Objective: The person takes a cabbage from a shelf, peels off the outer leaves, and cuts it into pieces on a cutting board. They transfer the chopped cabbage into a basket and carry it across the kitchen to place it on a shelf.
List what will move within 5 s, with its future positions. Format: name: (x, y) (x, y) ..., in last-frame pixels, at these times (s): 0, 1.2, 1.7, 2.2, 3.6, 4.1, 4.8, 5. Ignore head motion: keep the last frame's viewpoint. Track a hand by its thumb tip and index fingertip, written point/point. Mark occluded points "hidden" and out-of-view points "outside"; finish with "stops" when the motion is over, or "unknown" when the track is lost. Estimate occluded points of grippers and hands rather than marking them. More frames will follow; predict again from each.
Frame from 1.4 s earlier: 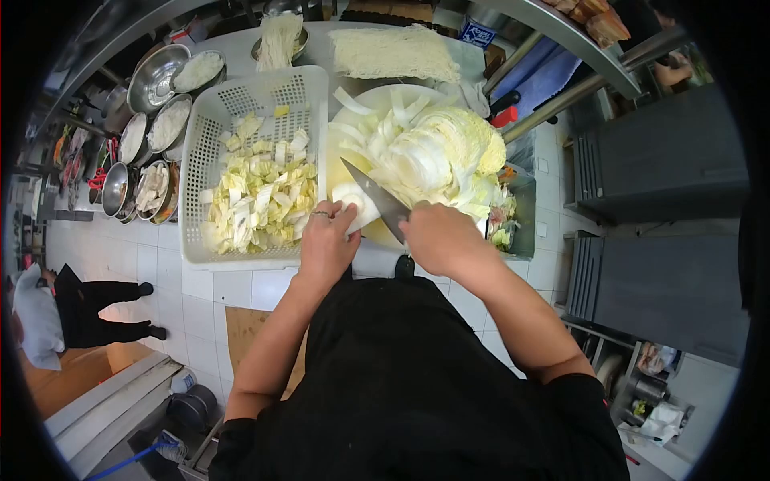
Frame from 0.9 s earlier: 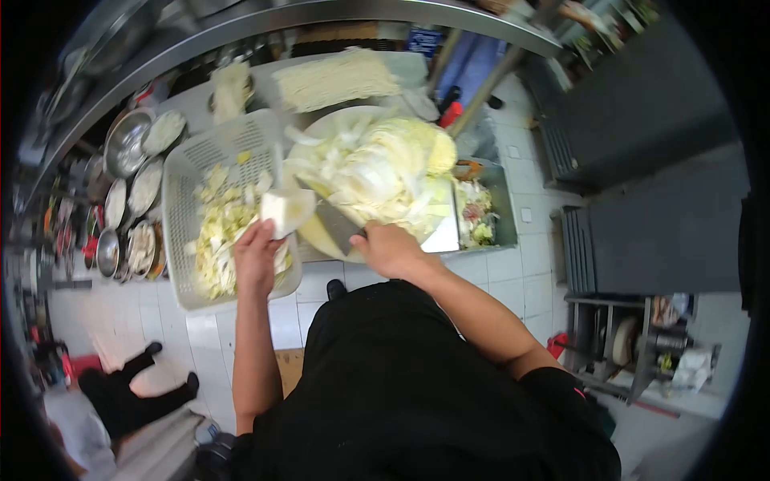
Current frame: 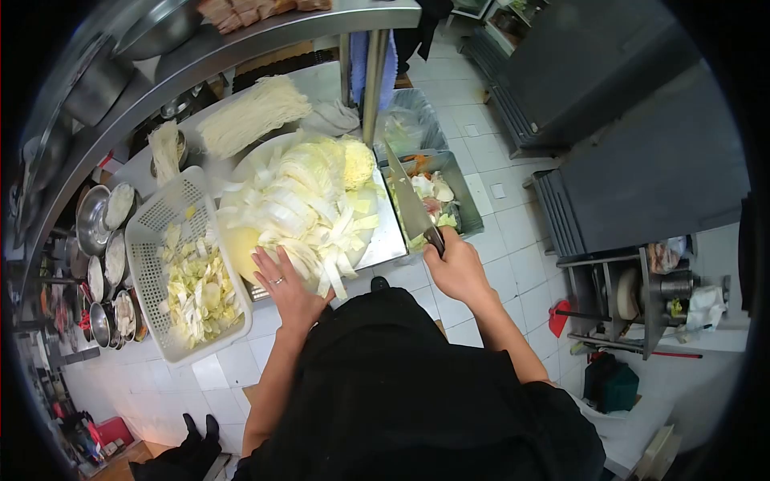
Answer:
kitchen knife: (413, 207) (395, 200) hidden hidden hidden hidden hidden hidden
sliced napa cabbage: (301, 202) (301, 202) (301, 202) (275, 212) (204, 199) (170, 200) (166, 222) (180, 244)
left hand: (335, 285)/(278, 244) (341, 263)/(268, 232) (333, 258)/(250, 234) (299, 242)/(232, 223) (167, 253)/(167, 248) (143, 268)/(142, 267) (135, 272)/(134, 273) (146, 251)/(146, 245)
right hand: (425, 244)/(434, 242) (406, 219)/(410, 216) (312, 197)/(312, 166) (236, 243)/(247, 199) (170, 215)/(162, 176) (149, 222)/(141, 202) (144, 237)/(143, 209) (141, 230)/(152, 232)

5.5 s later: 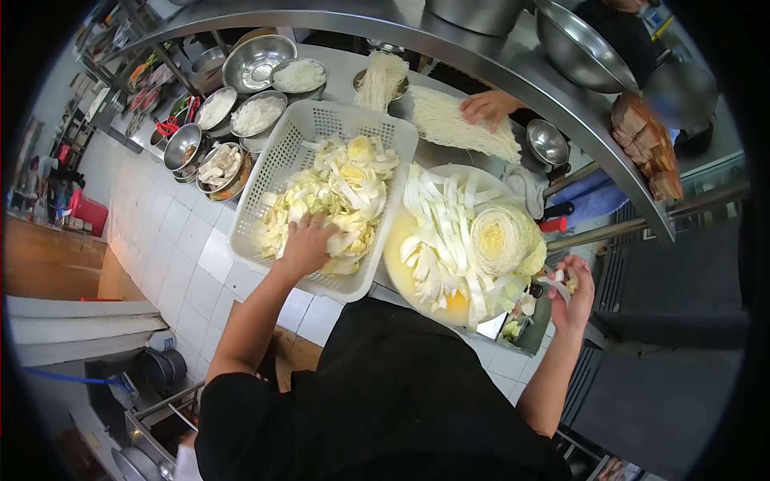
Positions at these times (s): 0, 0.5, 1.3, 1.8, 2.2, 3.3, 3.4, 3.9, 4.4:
sliced napa cabbage: (475, 240) (475, 240) (475, 240) (475, 240) (475, 240) (411, 190) (387, 169) (332, 132) (357, 150)
cabbage leaf scraps: (561, 284) (546, 277) (508, 303) (527, 299) (564, 302) hidden hidden hidden hidden
left hand: (325, 250)/(335, 223) (338, 229)/(340, 221) (411, 219)/(411, 211) (373, 211)/(367, 204) (487, 285)/(492, 245) (392, 176)/(402, 170) (357, 155)/(375, 151) (326, 141)/(324, 130) (320, 137)/(302, 107)
right hand: (576, 260)/(566, 255) (547, 270)/(553, 263) (521, 275)/(505, 272) (527, 293)/(531, 279) (555, 291)/(552, 284) (437, 184)/(439, 163) (412, 149)/(419, 130) (331, 148)/(343, 112) (348, 137)/(351, 124)

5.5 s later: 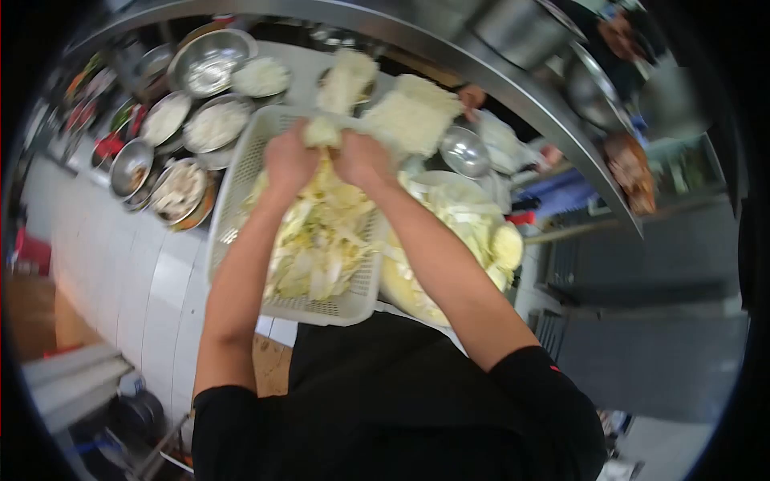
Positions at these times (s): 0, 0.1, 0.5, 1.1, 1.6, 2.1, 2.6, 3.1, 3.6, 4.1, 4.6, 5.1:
sliced napa cabbage: (321, 136) (316, 136) (316, 176) (324, 160) (328, 154) (327, 174) (338, 161) (487, 251) (489, 254) (419, 188) (324, 169) (318, 169)
left hand: (318, 144)/(305, 121) (305, 140)/(284, 112) (297, 189)/(290, 153) (317, 166)/(317, 154) (325, 161)/(306, 143) (307, 187)/(306, 168) (335, 171)/(329, 153) (333, 175)/(314, 133) (476, 240)/(478, 205) (403, 191)/(392, 169) (324, 180)/(302, 163) (277, 172)/(269, 155)
right hand: (335, 155)/(345, 142) (343, 159)/(350, 146) (341, 206)/(332, 164) (323, 179)/(328, 138) (343, 169)/(352, 146) (346, 195)/(346, 160) (345, 166)/(355, 153) (406, 203)/(425, 163) (497, 248)/(516, 224) (430, 167)/(412, 153) (333, 178)/(341, 151) (347, 168)/(348, 147)

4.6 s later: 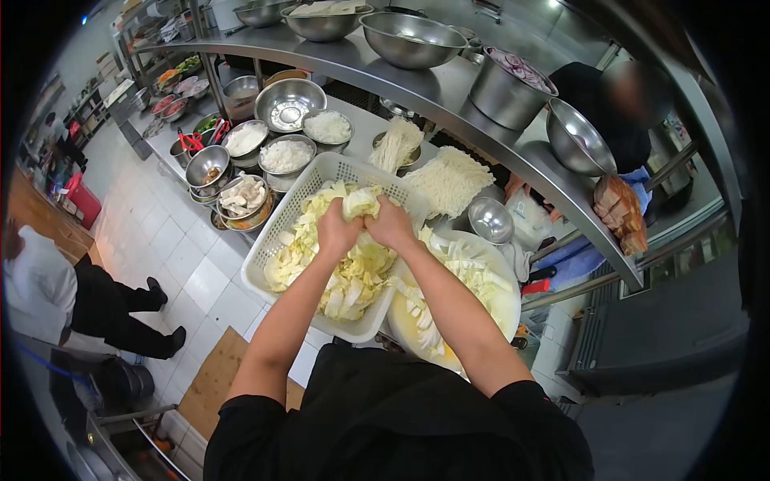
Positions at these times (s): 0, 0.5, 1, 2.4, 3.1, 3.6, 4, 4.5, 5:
sliced napa cabbage: (360, 204) (356, 204) (354, 206) (476, 296) (369, 202) (448, 306) (461, 303) (453, 265) (348, 245)
left hand: (359, 215)/(346, 199) (325, 203)/(322, 189) (325, 196)/(332, 174) (482, 266)/(483, 265) (362, 162)/(364, 159) (423, 350)/(431, 286) (464, 314)/(460, 257) (457, 260)/(457, 246) (356, 211)/(333, 187)
right hand: (367, 215)/(378, 196) (378, 207)/(384, 193) (375, 201)/(386, 188) (464, 304)/(481, 276) (373, 216)/(384, 174) (462, 255)/(479, 239) (444, 338)/(480, 292) (444, 277)/(464, 248) (397, 222)/(401, 196)

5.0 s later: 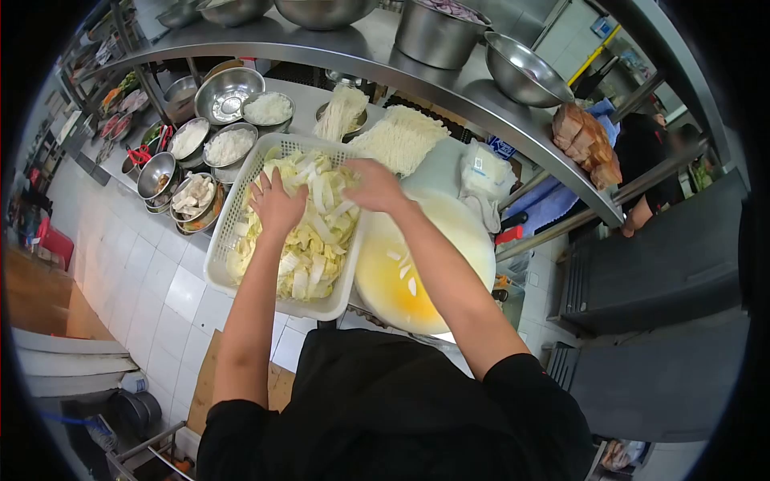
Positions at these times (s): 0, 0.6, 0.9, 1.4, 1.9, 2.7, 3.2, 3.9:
white plastic basket: (291, 225) (291, 225) (291, 225) (291, 225) (291, 225) (289, 223) (271, 270) (210, 376)
sliced napa cabbage: (310, 210) (310, 210) (310, 210) (310, 210) (310, 210) (310, 210) (269, 280) (205, 386)
left hand: (303, 187)/(276, 167) (392, 267)/(389, 232) (417, 315)/(405, 267) (432, 258)/(405, 210) (486, 342)/(490, 313) (281, 286)/(267, 292) (253, 341)/(255, 331) (191, 429)/(191, 419)
right hand: (344, 189)/(346, 162) (402, 276)/(408, 272) (405, 208)/(414, 217) (478, 243)/(457, 256) (470, 321)/(459, 318) (458, 230)/(439, 206) (393, 380)/(389, 379) (253, 350)/(253, 340)

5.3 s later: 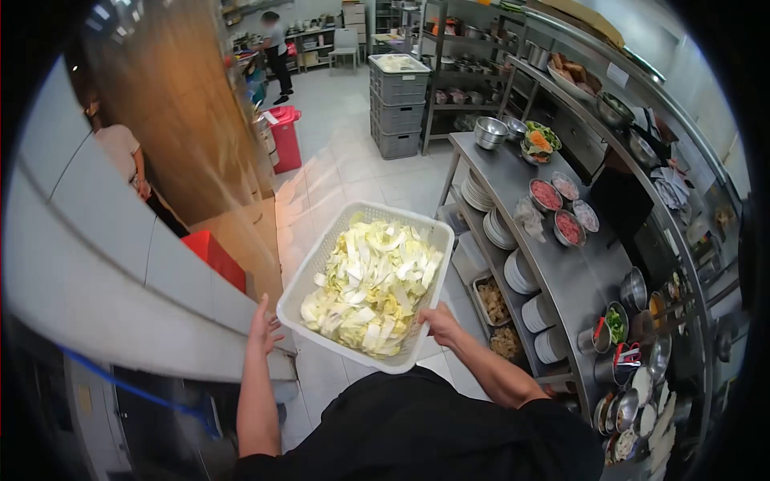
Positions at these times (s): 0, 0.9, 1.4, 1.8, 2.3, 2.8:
white plastic basket: (368, 285) (354, 145) (390, 94) (441, 113) (461, 132) (451, 126)
sliced napa cabbage: (371, 285) (350, 155) (385, 101) (437, 118) (458, 137) (449, 131)
left hand: (266, 295)/(269, 303) (321, 166)/(332, 165) (367, 105)/(370, 104) (419, 96)/(407, 97) (421, 85)/(426, 76) (420, 84)/(426, 76)
right hand: (419, 316)/(411, 303) (397, 146)/(390, 146) (402, 110)/(396, 119) (442, 125)/(443, 129) (464, 141)/(466, 146) (454, 132)/(457, 135)

